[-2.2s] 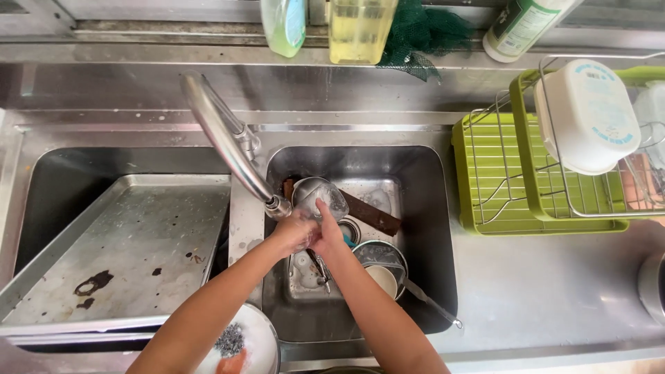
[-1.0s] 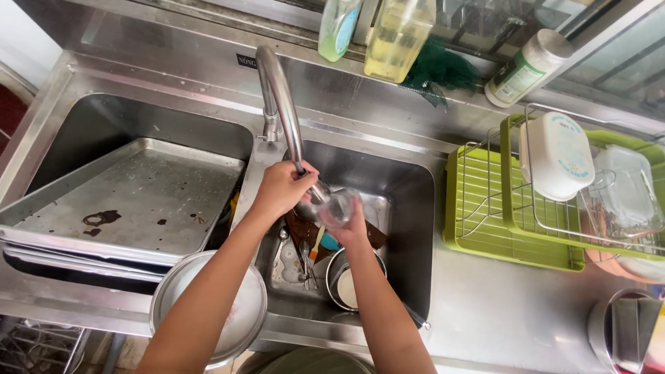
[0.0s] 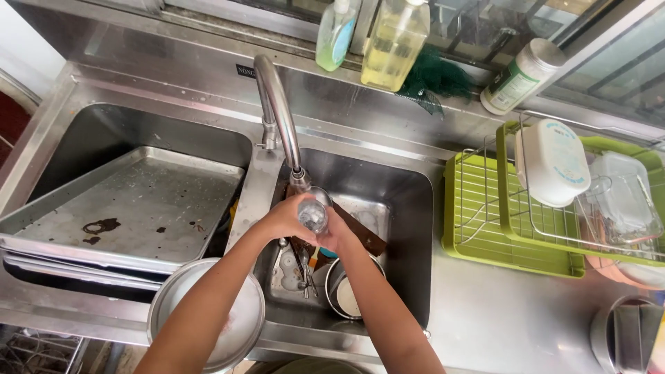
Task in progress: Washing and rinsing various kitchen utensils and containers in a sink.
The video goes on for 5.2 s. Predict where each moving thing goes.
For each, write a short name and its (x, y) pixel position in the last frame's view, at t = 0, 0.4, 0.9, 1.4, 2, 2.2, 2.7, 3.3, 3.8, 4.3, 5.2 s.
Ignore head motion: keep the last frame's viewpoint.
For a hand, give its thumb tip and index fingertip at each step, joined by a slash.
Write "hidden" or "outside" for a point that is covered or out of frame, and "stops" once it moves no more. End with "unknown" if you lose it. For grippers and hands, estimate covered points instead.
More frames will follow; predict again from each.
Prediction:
clear plastic container: (314, 215) (300, 218) (303, 216) (342, 230) (339, 255) (350, 252) (363, 276) (365, 263) (571, 215) outside hidden
curved steel faucet spout: (279, 109) (279, 109) (279, 109) (279, 111) (274, 113) (276, 111) (275, 110) (277, 123) stops
left hand: (311, 241)/(314, 198) (299, 221)/(295, 195) (302, 189)/(293, 161) (299, 172)/(292, 171) (305, 173)/(298, 173) (306, 171)/(300, 171) (302, 176)/(292, 170) (349, 283)/(366, 233) (367, 255)/(371, 223) (343, 255)/(344, 235) (296, 192)/(297, 199)
right hand: (319, 206)/(304, 209) (307, 230)/(311, 207) (292, 236)/(306, 205) (329, 238)/(348, 216) (346, 232)/(331, 242) (357, 232)/(333, 242) (372, 251)/(348, 245) (393, 286)/(388, 242) (522, 240)/(562, 213) (627, 146)/(664, 165) (315, 242)/(317, 246)

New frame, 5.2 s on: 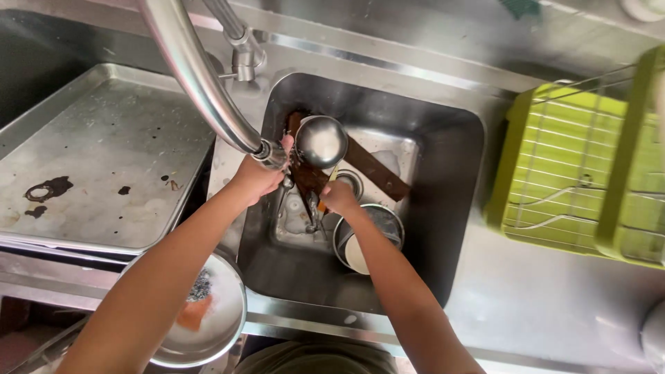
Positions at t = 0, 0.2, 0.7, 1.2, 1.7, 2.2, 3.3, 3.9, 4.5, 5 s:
long metal spoon: hidden hidden hidden hidden hidden hidden (288, 183) (308, 197) (290, 177) (306, 179)
metal spoon: hidden hidden hidden hidden hidden hidden (280, 200) (298, 215) (279, 190) (279, 206)
left hand: (288, 144)/(290, 153) (257, 163)/(253, 171) (196, 261)/(189, 276) (194, 282)/(186, 286) (198, 285)/(189, 288) (201, 290)/(191, 294) (211, 266)/(197, 270) (302, 174)/(296, 154) (292, 169)/(289, 162) (285, 172)/(277, 174)
right hand: (324, 192)/(326, 196) (317, 213)/(320, 216) (324, 194)/(329, 191) (319, 218)/(328, 211) (323, 225)/(323, 213) (309, 202)/(311, 196) (282, 190)/(285, 192) (304, 201)/(298, 187) (293, 178)/(298, 164) (293, 191)/(290, 177)

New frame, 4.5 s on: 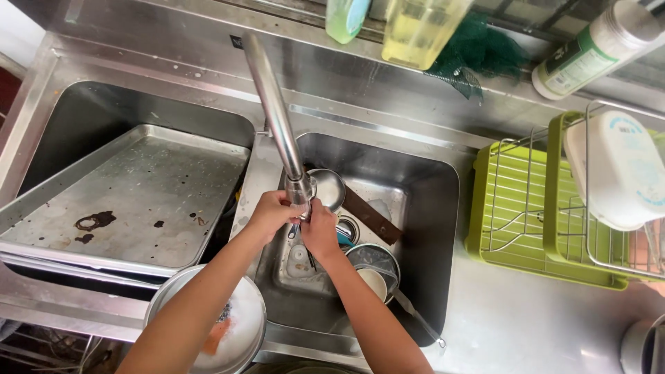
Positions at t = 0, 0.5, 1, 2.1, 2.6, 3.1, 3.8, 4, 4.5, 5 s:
long metal spoon: (303, 216) (314, 218) (319, 225) (231, 321) (237, 329) stops
metal spoon: (294, 226) (292, 241) (288, 245) (309, 230) (311, 242) (302, 250) (286, 247) (292, 238) (304, 227) (316, 197)
left hand: (307, 208)/(303, 204) (299, 213)/(291, 214) (297, 224)/(286, 222) (200, 320)/(195, 320) (254, 254)/(251, 256) (312, 195)/(315, 197) (311, 212)/(308, 227) (311, 218)/(311, 223) (321, 209)/(321, 209) (322, 191)/(319, 180)
right hand: (305, 217)/(310, 206) (305, 228)/(303, 216) (308, 231)/(305, 215) (291, 213)/(294, 211) (292, 210)/(287, 211) (301, 205)/(298, 198) (304, 195)/(301, 178) (304, 196)/(296, 194) (312, 191)/(305, 186) (315, 184)/(310, 186)

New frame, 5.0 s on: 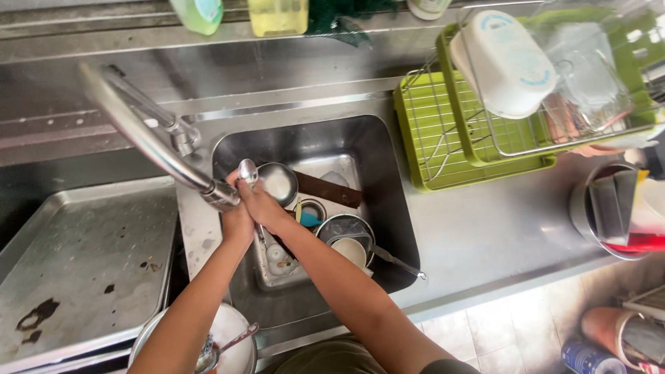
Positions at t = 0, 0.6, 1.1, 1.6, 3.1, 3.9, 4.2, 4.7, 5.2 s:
long metal spoon: (229, 345) (229, 345) (229, 345) (229, 345) (229, 345) (229, 306) (274, 280) (313, 255) (311, 265)
metal spoon: (253, 192) (256, 224) (293, 218) (328, 212) hidden hidden hidden hidden hidden
steel wool scrubber: (207, 348) (207, 348) (207, 348) (207, 348) (207, 348) (152, 351) (216, 270) (276, 220) (282, 222)
left hand: (253, 184)/(247, 174) (254, 182)/(255, 179) (261, 196)/(258, 186) (284, 249)/(272, 236) (195, 354)/(182, 340) (170, 342)/(143, 332) (223, 273)/(215, 263) (274, 211)/(273, 210) (301, 219)/(297, 216)
right hand: (246, 180)/(246, 183) (240, 205)/(233, 199) (260, 206)/(254, 193) (315, 216)/(313, 215) unknown

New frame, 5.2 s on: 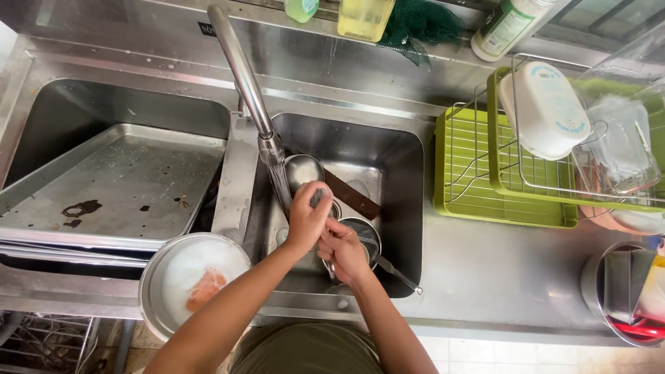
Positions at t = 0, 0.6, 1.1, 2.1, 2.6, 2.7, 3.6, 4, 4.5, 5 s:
long metal spoon: (326, 247) (330, 248) (334, 246) (348, 247) (342, 244) (340, 239) (329, 231) (329, 229) (336, 233) (328, 226)
steel wool scrubber: (317, 197) (317, 195) (323, 196) (339, 212) (330, 206) (323, 200) (321, 200) (323, 197) (335, 214) (320, 196)
left hand: (334, 199)/(331, 196) (331, 199)/(325, 192) (334, 195)/(325, 189) (327, 219)/(331, 207) (325, 212)/(322, 195) (323, 209)/(318, 191) (320, 214)/(319, 203) (321, 212)/(319, 205) (323, 213)/(321, 203) (317, 213)/(318, 203)
right hand: (323, 230)/(318, 224) (323, 235)/(317, 221) (330, 233)/(325, 227) (349, 208)/(333, 219) (334, 227)/(331, 223) (335, 226)/(330, 225) (331, 233)/(327, 239) (332, 233)/(327, 238) stops

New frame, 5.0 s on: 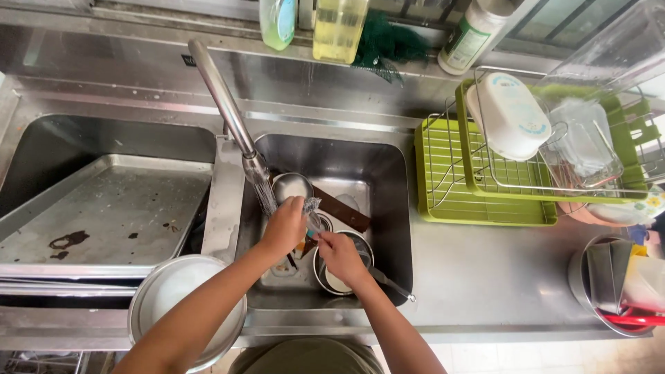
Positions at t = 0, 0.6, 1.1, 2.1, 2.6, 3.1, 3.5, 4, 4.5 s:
long metal spoon: (319, 237) (330, 229) (321, 225) (298, 235) (287, 213) (286, 214) (283, 212) (288, 209) (288, 216)
steel wool scrubber: (310, 208) (296, 199) (288, 210) (214, 258) (214, 298) (212, 288) (221, 295) stops
left hand: (308, 224)/(308, 215) (305, 207)/(298, 189) (308, 221)/(301, 207) (229, 258)/(216, 251) (224, 316)/(225, 289) (216, 310)/(224, 284) (219, 305)/(225, 279) (221, 306)/(225, 279) (222, 310)/(224, 279)
right hand: (322, 243)/(318, 244) (333, 241)/(321, 237) (324, 239)/(312, 236) (287, 218)/(284, 212) (270, 190)/(269, 193) (268, 181)/(271, 187) (262, 182)/(263, 186) stops

